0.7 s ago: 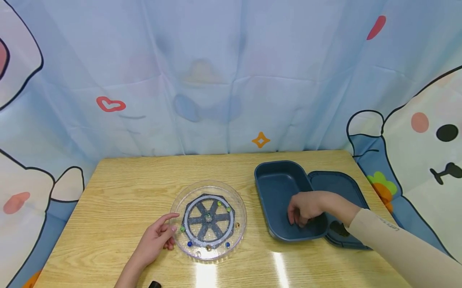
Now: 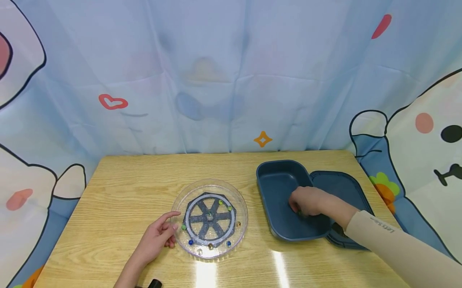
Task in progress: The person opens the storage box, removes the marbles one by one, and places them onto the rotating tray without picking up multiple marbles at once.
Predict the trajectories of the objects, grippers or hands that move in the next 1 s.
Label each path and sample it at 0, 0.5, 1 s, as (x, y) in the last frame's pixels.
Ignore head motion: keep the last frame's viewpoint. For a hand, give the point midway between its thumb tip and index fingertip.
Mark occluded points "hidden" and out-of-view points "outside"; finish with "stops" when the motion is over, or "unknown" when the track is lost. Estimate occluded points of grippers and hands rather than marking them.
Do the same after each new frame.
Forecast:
green glass marble: hidden (296, 215) (287, 212)
right hand: (311, 208) (309, 212) (298, 211)

